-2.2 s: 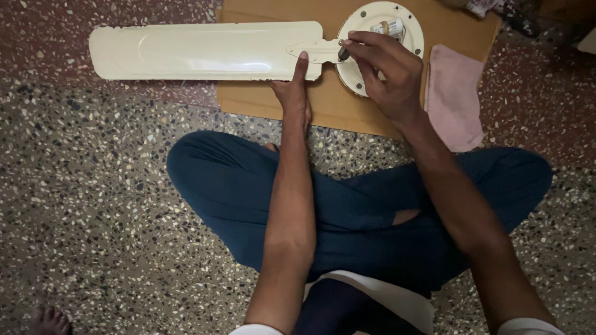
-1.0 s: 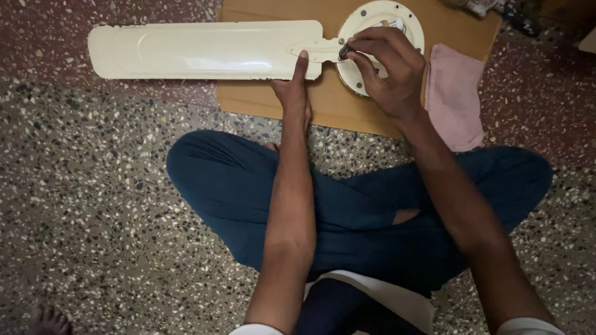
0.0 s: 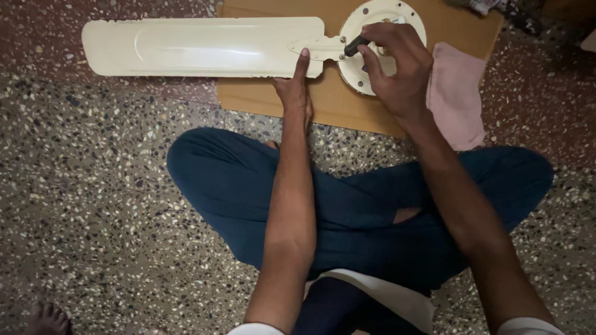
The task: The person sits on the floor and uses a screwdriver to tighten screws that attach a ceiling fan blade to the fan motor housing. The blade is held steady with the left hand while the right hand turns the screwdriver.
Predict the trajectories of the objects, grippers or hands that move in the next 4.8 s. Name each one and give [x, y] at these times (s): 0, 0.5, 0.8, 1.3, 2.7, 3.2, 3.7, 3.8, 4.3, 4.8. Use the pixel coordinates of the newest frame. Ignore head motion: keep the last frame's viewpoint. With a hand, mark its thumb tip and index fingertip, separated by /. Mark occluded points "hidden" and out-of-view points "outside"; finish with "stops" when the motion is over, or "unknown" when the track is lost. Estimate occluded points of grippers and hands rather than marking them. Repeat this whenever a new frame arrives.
right hand: [361, 48]/[367, 34] [370, 48]/[366, 31] [368, 48]/[363, 33] [364, 48]/[360, 35] [363, 46]/[353, 39] [359, 46]/[353, 38] [348, 52]/[354, 39] [348, 51]/[355, 38] [363, 49]/[355, 38] [362, 49]/[355, 39]

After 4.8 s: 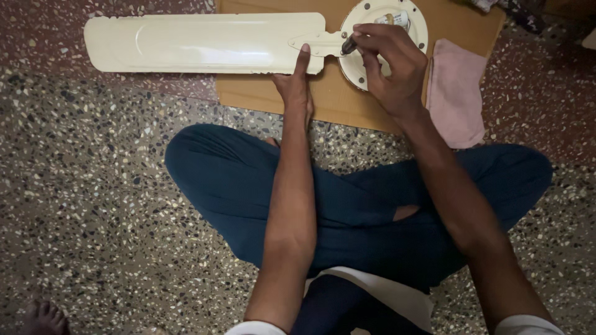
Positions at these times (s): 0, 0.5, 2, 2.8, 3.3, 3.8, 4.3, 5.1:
black-handled screwdriver: [349, 45] [350, 44] [352, 43] [361, 40] [356, 41] [347, 43] stops
right hand: [365, 47]/[359, 37] [361, 44]/[361, 35] [354, 47]/[368, 36] [372, 42]/[379, 26] [364, 44]/[370, 27] [366, 40]/[354, 33] stops

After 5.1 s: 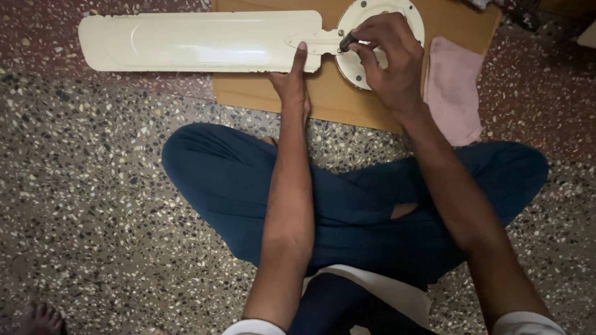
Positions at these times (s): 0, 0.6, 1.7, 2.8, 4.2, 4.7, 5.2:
black-handled screwdriver: [347, 42] [350, 43] [368, 39] [357, 42] [346, 46] stops
right hand: [354, 42]/[358, 32] [349, 46]/[362, 29] [379, 37]/[392, 22] [366, 43]/[376, 28] [349, 47]/[353, 39] [365, 44]/[355, 34] [367, 41]/[357, 33]

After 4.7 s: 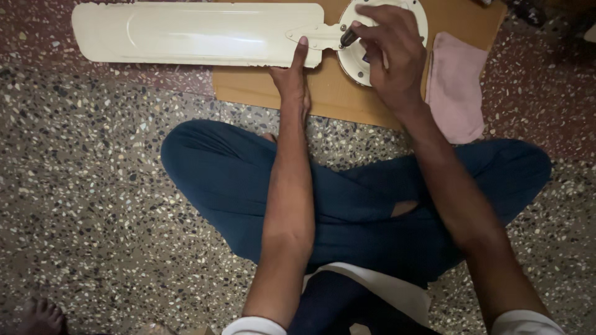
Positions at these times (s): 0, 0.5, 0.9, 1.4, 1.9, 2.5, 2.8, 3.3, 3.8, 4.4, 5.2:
right hand: [367, 37]/[357, 26] [369, 33]/[358, 25] [367, 34]/[361, 27] [361, 36]/[363, 27] [355, 38]/[365, 29] [366, 34]/[357, 26] [367, 33]/[358, 28] [366, 37]/[360, 33] [367, 37]/[361, 31] [363, 36]/[361, 28] [358, 39]/[365, 27]

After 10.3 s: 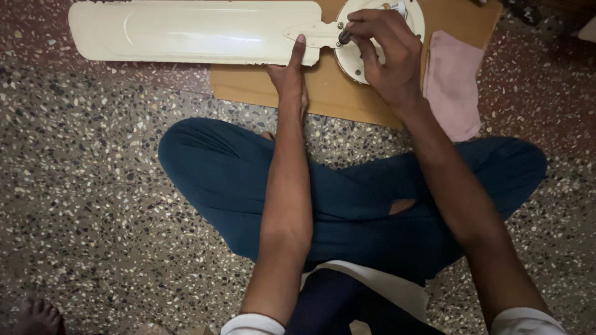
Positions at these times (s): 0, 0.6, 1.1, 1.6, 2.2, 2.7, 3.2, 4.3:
right hand: [356, 33]/[353, 28] [351, 36]/[357, 29] [355, 35]/[352, 22] [362, 31]/[359, 20] [361, 20]/[356, 11] [362, 23]/[357, 17] [358, 29]/[355, 22] [356, 32]/[354, 22]

